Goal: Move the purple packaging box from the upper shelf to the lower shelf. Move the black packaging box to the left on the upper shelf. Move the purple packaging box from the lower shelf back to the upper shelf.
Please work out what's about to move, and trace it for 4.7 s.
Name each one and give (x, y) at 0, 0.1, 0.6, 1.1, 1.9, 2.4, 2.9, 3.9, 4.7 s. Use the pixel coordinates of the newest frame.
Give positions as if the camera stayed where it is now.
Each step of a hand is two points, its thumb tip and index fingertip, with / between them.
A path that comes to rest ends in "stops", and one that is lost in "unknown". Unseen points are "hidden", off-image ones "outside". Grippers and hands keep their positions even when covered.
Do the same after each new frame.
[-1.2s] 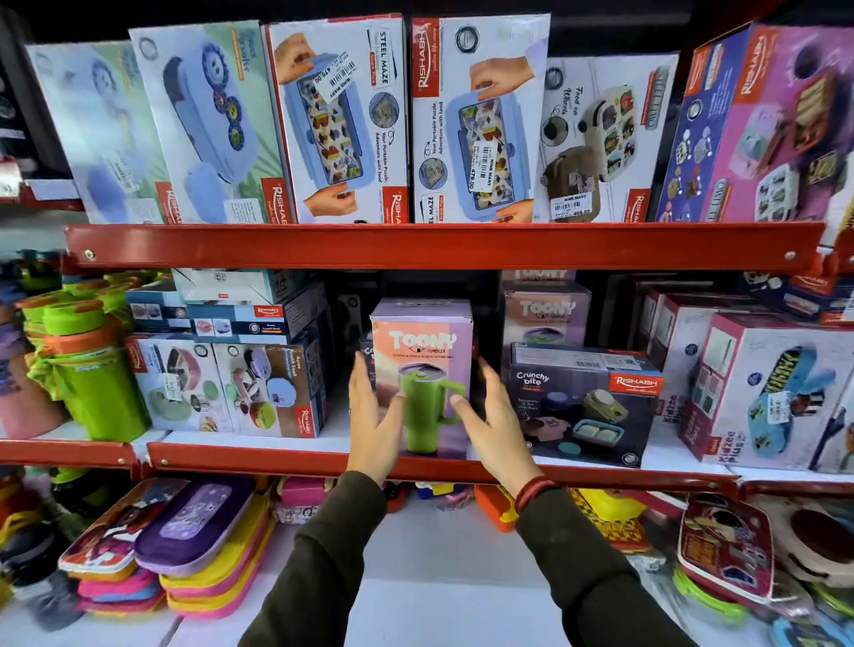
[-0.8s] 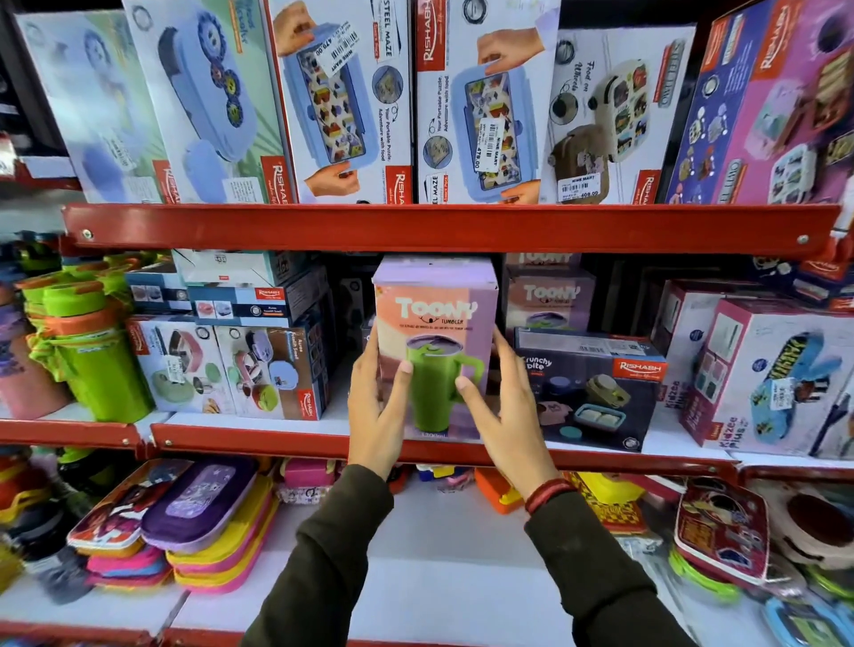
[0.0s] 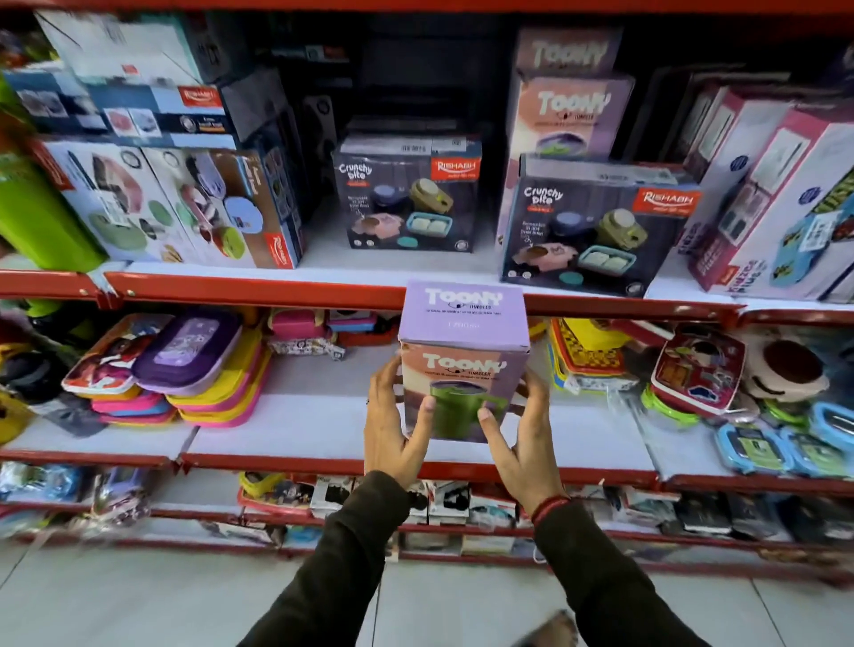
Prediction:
purple Toony tumbler box: (463, 363) (463, 376) (463, 393) (467, 399) (467, 399) (467, 399) (467, 399) (475, 392) (554, 287)
black Crunchy Bite lunchbox carton: (594, 227) (594, 227) (594, 227) (594, 227) (551, 219) (422, 215) (401, 226) stops
left hand: (430, 394)/(404, 353) (438, 408)/(413, 369) (438, 424)/(422, 388) (466, 284)/(451, 232) (464, 229)/(445, 200) (349, 238)/(332, 204) (337, 251)/(318, 220) (446, 402)/(427, 359) (505, 261)/(481, 203)
right hand: (483, 407)/(512, 362) (483, 420)/(508, 380) (486, 431)/(501, 391) (620, 299)/(677, 261) (626, 243)/(655, 211) (478, 248)/(505, 218) (459, 256)/(484, 227) (502, 420)/(518, 383) (607, 288)/(626, 252)

